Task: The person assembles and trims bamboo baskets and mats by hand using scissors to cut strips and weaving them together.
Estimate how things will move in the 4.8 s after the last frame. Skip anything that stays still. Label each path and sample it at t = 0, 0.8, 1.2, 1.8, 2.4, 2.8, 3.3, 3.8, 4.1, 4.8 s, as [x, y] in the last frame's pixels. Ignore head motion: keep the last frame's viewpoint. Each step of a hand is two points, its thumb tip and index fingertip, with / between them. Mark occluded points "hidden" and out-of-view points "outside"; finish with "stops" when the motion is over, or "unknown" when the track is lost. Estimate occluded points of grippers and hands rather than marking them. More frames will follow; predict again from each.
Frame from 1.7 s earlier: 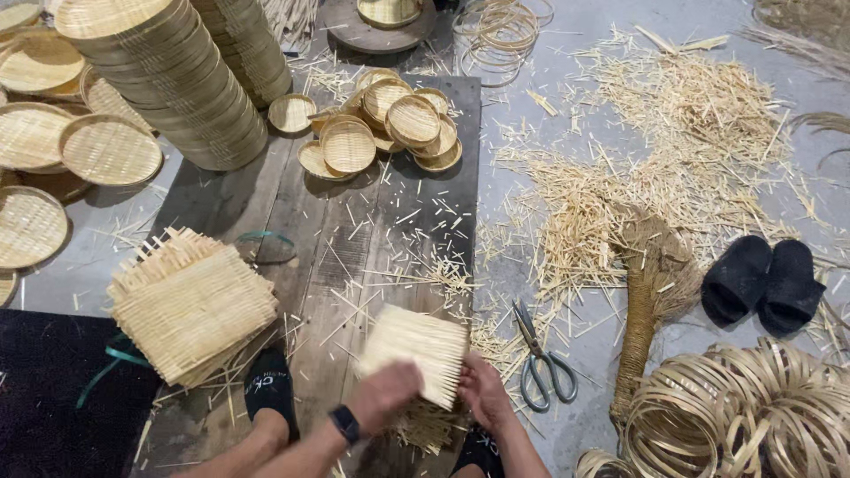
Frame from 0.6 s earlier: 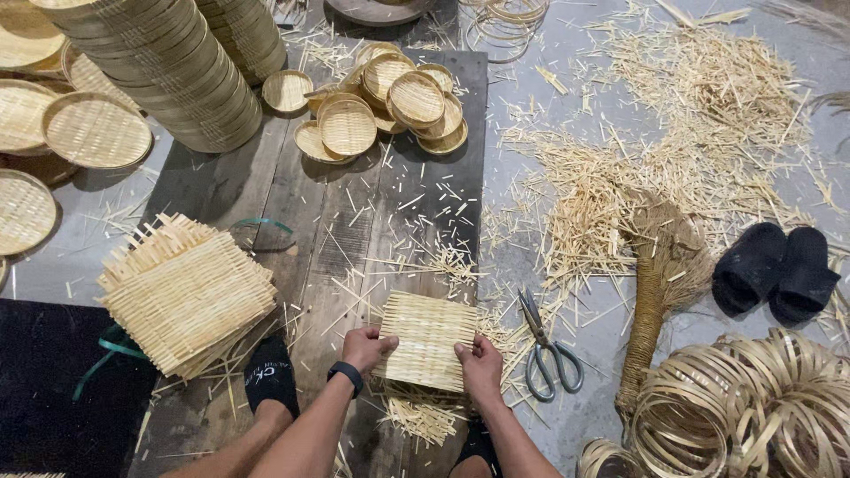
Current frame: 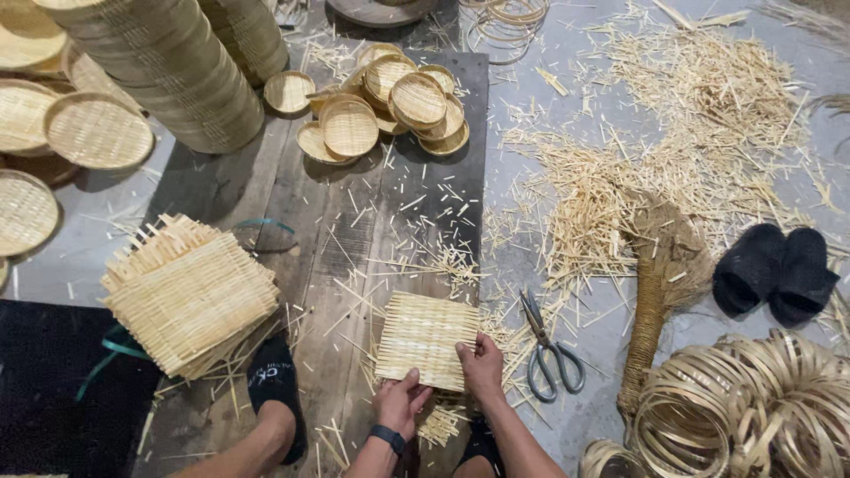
square woven bamboo mat: [428, 341] [447, 346] stops
thin bamboo ring: hidden hidden hidden hidden [687, 418] [696, 461] [615, 431] [532, 437] [501, 415] [482, 330]
bunch of bamboo rings: [610, 461] [610, 461] outside [627, 421] [599, 411] stops
left hand: [414, 373]/[412, 375] [447, 403]/[446, 409] [449, 428]/[448, 429] [430, 438]/[432, 435] [467, 421]/[462, 431] [537, 424]/[531, 418] [585, 400]/[593, 402] [515, 367]/[520, 387] [484, 323]/[482, 371] [443, 270]/[443, 290]
right hand: [459, 346]/[464, 338] outside outside [566, 394]/[576, 408] [644, 466]/[644, 456] [650, 459]/[652, 455] [592, 465]/[605, 450] [541, 395]/[539, 386] [483, 385]/[487, 373] [514, 279]/[506, 311]

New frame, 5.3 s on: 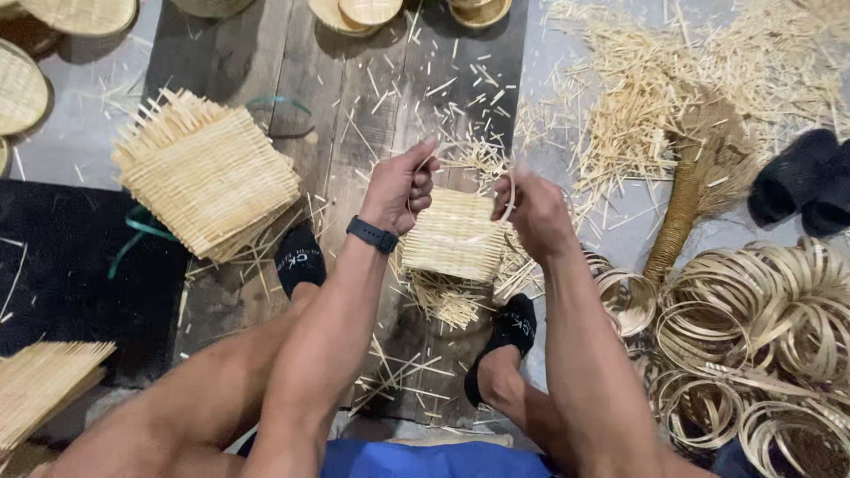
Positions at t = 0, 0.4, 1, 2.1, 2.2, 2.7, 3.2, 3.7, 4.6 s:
square woven bamboo mat: [454, 235] [454, 235] [454, 235] [454, 235] [454, 235] [454, 235] [454, 235] [454, 235] [460, 199]
thin bamboo ring: [465, 190] [462, 233] [460, 224] [459, 235] [461, 231] [462, 227] [456, 217] [459, 221] [456, 205]
left hand: [434, 146]/[430, 166] [429, 216]/[426, 214] [425, 223]/[420, 216] [428, 219]/[420, 218] [435, 212]/[428, 208] [471, 191]/[471, 189] [461, 184]/[454, 187] [461, 183]/[452, 192] [452, 198]/[450, 182]
right hand: [514, 169]/[509, 200] [494, 225]/[499, 224] [493, 222]/[498, 219] [487, 231]/[492, 228] [483, 232]/[488, 234] [455, 256]/[451, 271] [485, 198]/[491, 205] [497, 197]/[498, 211] [591, 232]/[588, 231]

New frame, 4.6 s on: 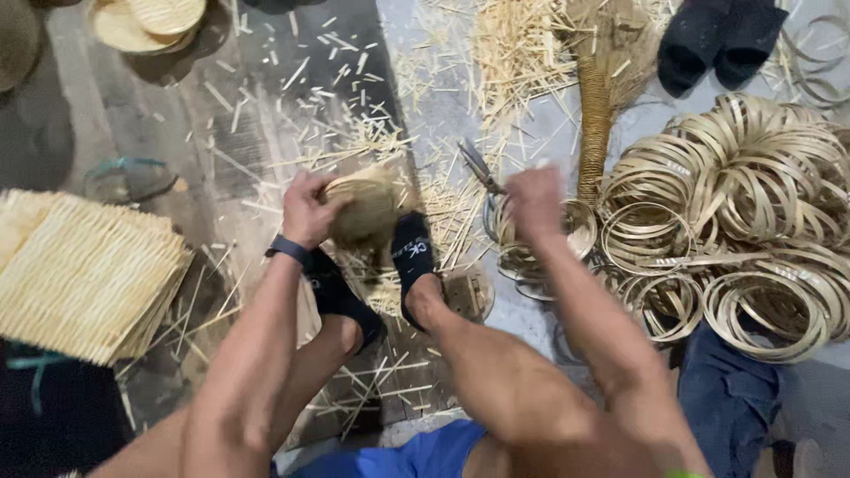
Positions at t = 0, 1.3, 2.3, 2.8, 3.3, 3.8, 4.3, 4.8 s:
square woven bamboo mat: [361, 199] [381, 221] [392, 236] [390, 229] [395, 235] [389, 234] stops
thin bamboo ring: [360, 206] [376, 219] [388, 233] [387, 226] [392, 232] [386, 232] stops
large metal scissors: [491, 186] [484, 209] [451, 213] [450, 208] [436, 210] [430, 209] [435, 209] [445, 206]
round wooden mold with block base: [361, 219] [379, 218] [390, 233] [389, 223] [396, 232] [388, 229] [388, 229] [388, 238]
left hand: [352, 201]/[344, 183] [384, 235]/[377, 193] [401, 248]/[387, 204] [395, 240]/[376, 205] [390, 250]/[395, 213] [403, 253]/[406, 221] [396, 264]/[407, 232] [386, 264]/[392, 222]
right hand: [515, 185]/[512, 186] [487, 236]/[491, 233] [470, 224]/[484, 211] [468, 225]/[486, 208] [458, 228]/[477, 208] [454, 226]/[470, 213] [460, 221]/[470, 205] [468, 219]/[482, 209]

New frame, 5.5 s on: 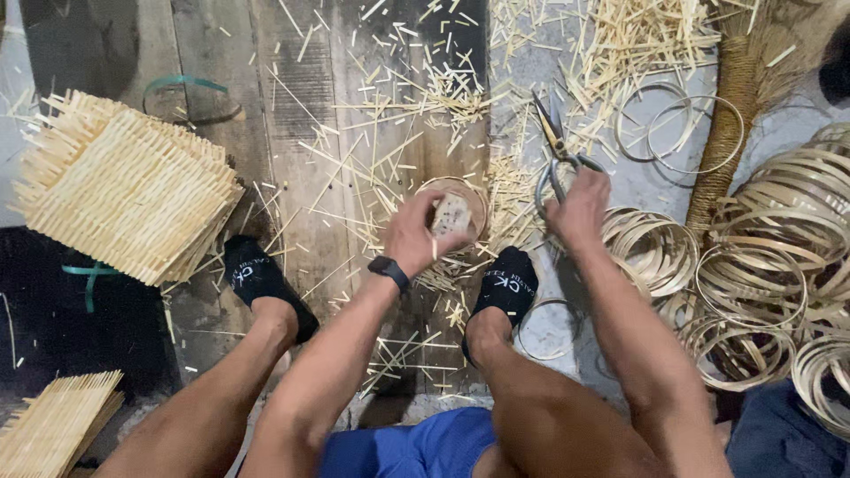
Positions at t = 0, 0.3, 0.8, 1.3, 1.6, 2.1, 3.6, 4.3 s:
square woven bamboo mat: [452, 212] [459, 231] [458, 230] [449, 221] [450, 210] [449, 228] hidden hidden
square woven bamboo mat: [131, 197] [131, 197] [131, 197] [131, 197] [131, 197] [131, 197] [116, 206] [110, 199]
thin bamboo ring: [452, 212] [459, 230] [458, 230] [449, 220] [450, 210] [449, 226] hidden hidden
round wooden mold with block base: [452, 215] [463, 236] [461, 224] [452, 218] [453, 208] [460, 229] [425, 205] [425, 205]
left hand: [454, 229]/[442, 193] [453, 193]/[450, 186] [442, 194]/[442, 192] [426, 229]/[432, 235] [434, 236]/[441, 233] [450, 216]/[446, 201] [187, 211]/[143, 176] [155, 212]/[141, 189]
right hand: [543, 203]/[573, 175] [491, 219]/[495, 213] [493, 221]/[489, 224] [481, 231]/[483, 235] [479, 229]/[479, 235] [447, 244]/[463, 225] [465, 230]/[460, 244] [468, 230]/[462, 236]

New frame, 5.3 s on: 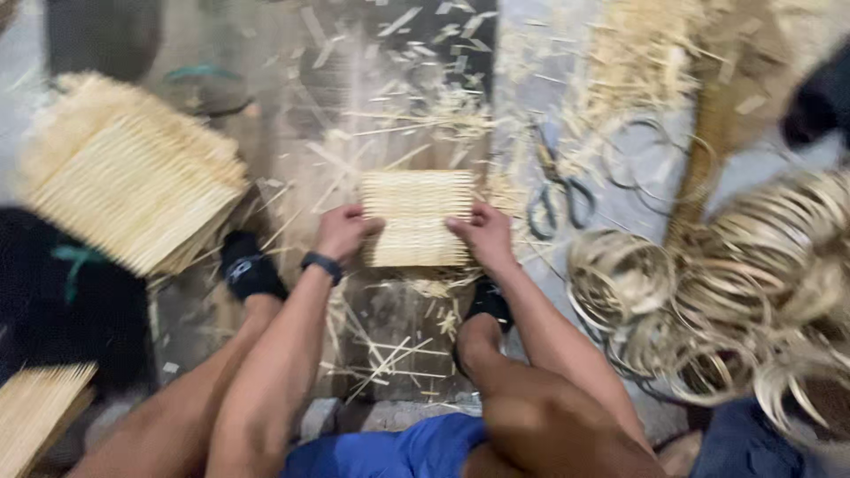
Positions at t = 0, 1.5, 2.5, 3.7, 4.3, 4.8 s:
square woven bamboo mat: [418, 218] [436, 229] stops
thin bamboo ring: [675, 170] [510, 321] [471, 277] [436, 225] stops
left hand: [379, 224]/[373, 216] [479, 203]/[480, 249] [436, 216]/[431, 228] [402, 218]/[396, 213] stops
right hand: [456, 223]/[463, 214] [488, 271]/[493, 264] [510, 227]/[520, 268] [472, 218]/[478, 214] stops

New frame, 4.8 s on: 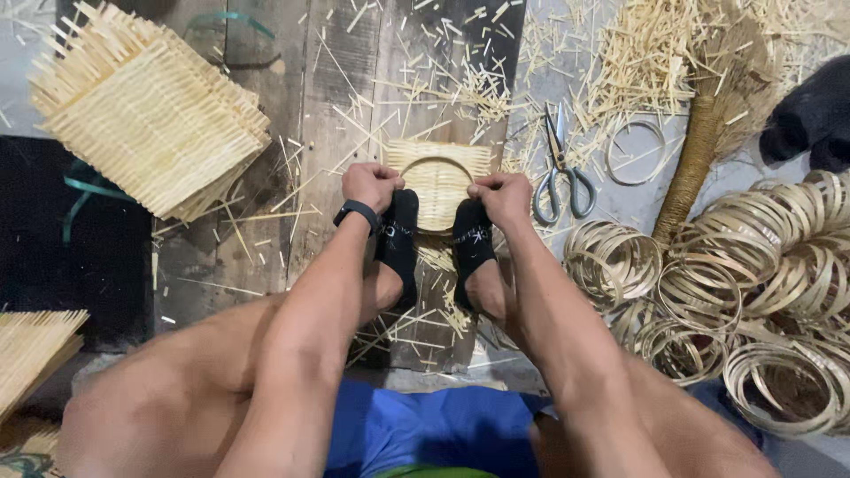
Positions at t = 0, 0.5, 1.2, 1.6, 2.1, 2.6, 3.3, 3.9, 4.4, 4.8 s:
square woven bamboo mat: [437, 185] [437, 185] [437, 185] [437, 185] [437, 185] [437, 200] [447, 182] [453, 181] stops
large metal scissors: [559, 167] [559, 167] [559, 167] [559, 167] [559, 167] [549, 185] [526, 222] [506, 197] [500, 195] [495, 193]
round wooden mold with block base: hidden hidden hidden hidden hidden [429, 200] [443, 187] [452, 188] [453, 193] [456, 186]
left hand: [399, 184]/[393, 178] [451, 159]/[451, 151] [446, 159]/[442, 157] [431, 159]/[410, 144] [426, 161]/[418, 143] [410, 236]/[414, 228] [463, 206]/[461, 182] [464, 208]/[446, 157] [452, 218]/[467, 164] [457, 204]/[446, 161]
right hand: [474, 187]/[479, 183] [431, 223]/[427, 238] [469, 179]/[472, 189] [445, 140]/[446, 149] [494, 130]/[496, 139] [560, 223]/[573, 212] [521, 236]/[537, 225] [514, 213]/[537, 199] stops

